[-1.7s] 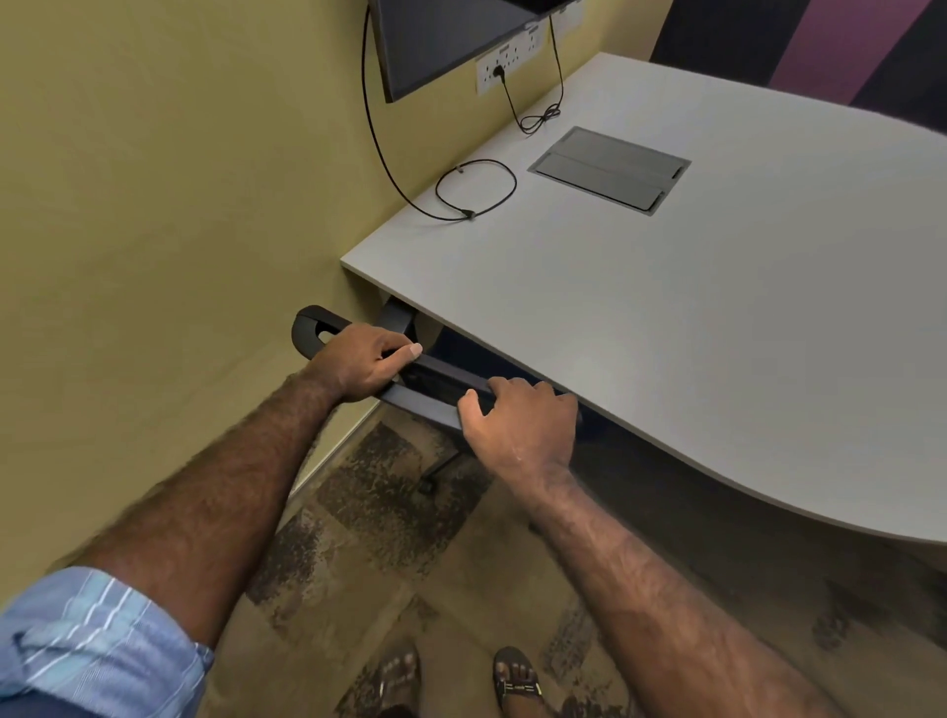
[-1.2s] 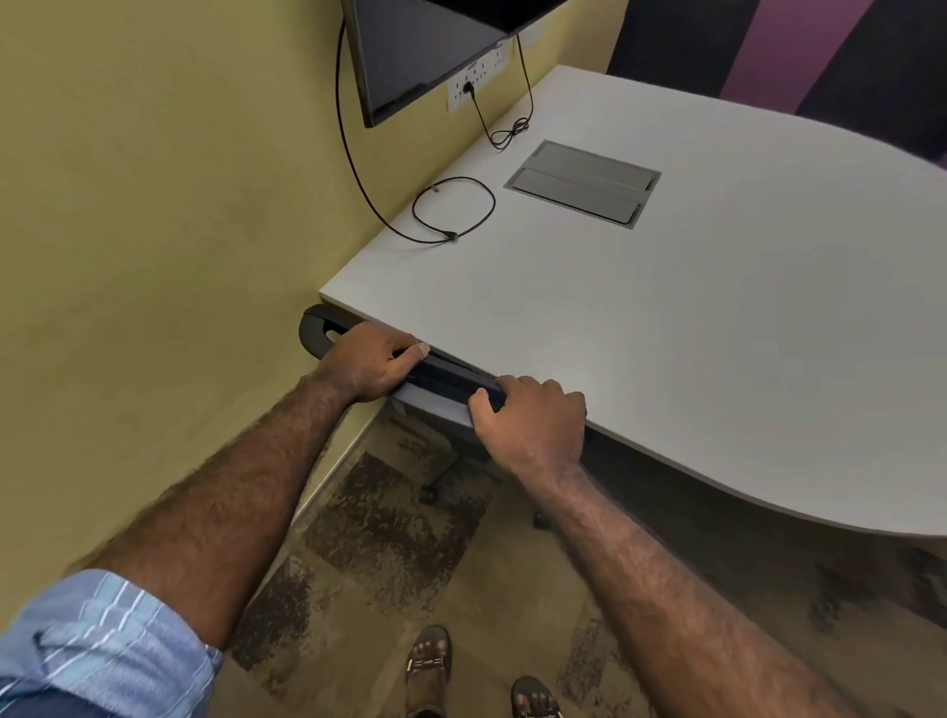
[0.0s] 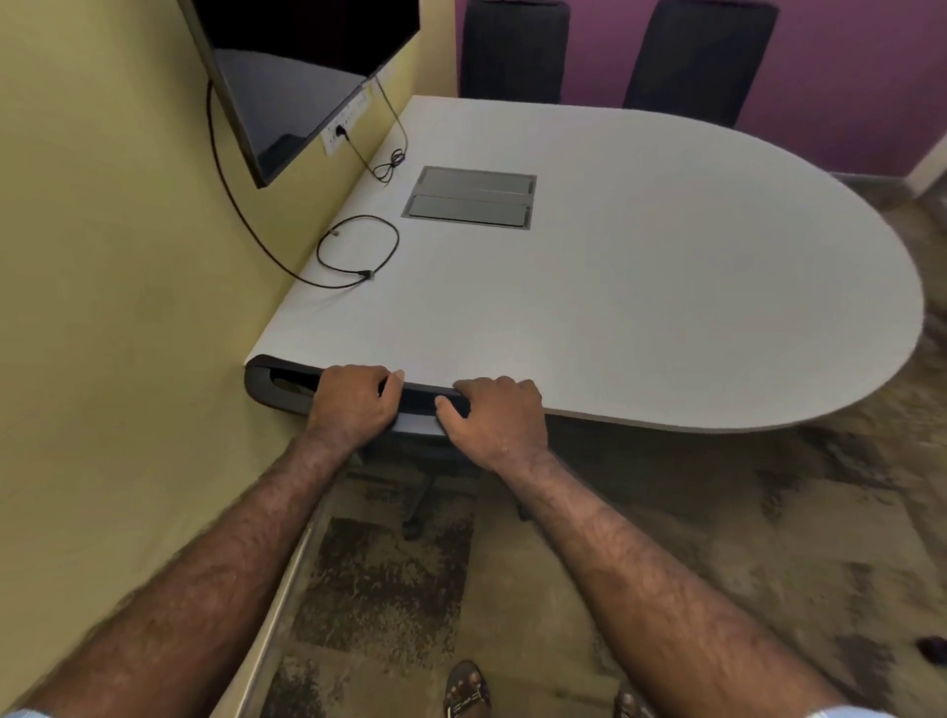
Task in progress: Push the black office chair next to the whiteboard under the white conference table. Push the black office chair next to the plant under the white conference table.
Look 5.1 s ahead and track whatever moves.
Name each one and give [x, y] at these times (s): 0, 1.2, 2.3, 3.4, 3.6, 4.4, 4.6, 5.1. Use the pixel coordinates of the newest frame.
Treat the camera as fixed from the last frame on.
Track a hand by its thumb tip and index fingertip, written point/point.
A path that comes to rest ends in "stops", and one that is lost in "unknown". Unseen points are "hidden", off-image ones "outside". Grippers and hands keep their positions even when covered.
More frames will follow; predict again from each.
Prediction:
black office chair: [419, 426] [610, 509] stops
left hand: [400, 368]/[383, 402] outside outside outside outside outside outside outside
right hand: [438, 394]/[460, 394] [919, 558]/[938, 522] outside outside outside outside outside outside

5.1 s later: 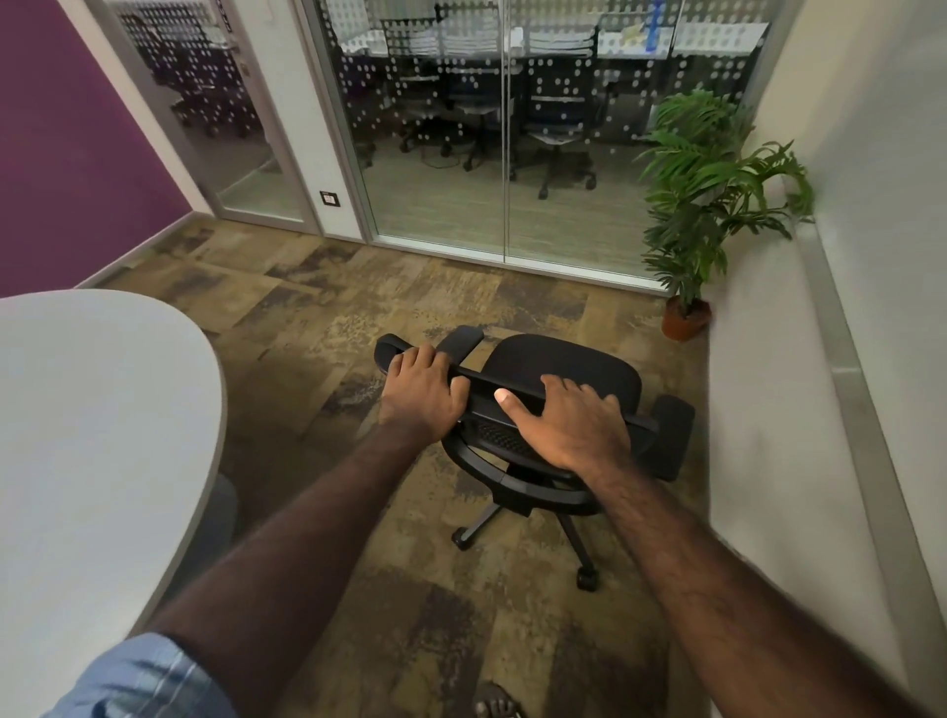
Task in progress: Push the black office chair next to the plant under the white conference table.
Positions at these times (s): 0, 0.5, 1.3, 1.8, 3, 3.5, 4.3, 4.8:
black office chair: [533, 426] [499, 466] [437, 554] [387, 563] [272, 617] [203, 621] [205, 582] [199, 571]
left hand: [458, 373]/[439, 374] [424, 448]/[397, 439] [387, 635]/[346, 623] [354, 644]/[311, 642] [165, 665]/[121, 715] [51, 649]/[8, 711] [90, 550]/[66, 600] [78, 535]/[57, 590]
right hand: [498, 389]/[545, 377] [466, 467]/[506, 436] [454, 605]/[470, 539] [416, 593]/[419, 539] [209, 589]/[235, 557] [103, 569]/[133, 548] [118, 485]/[135, 485] [100, 473]/[122, 473]

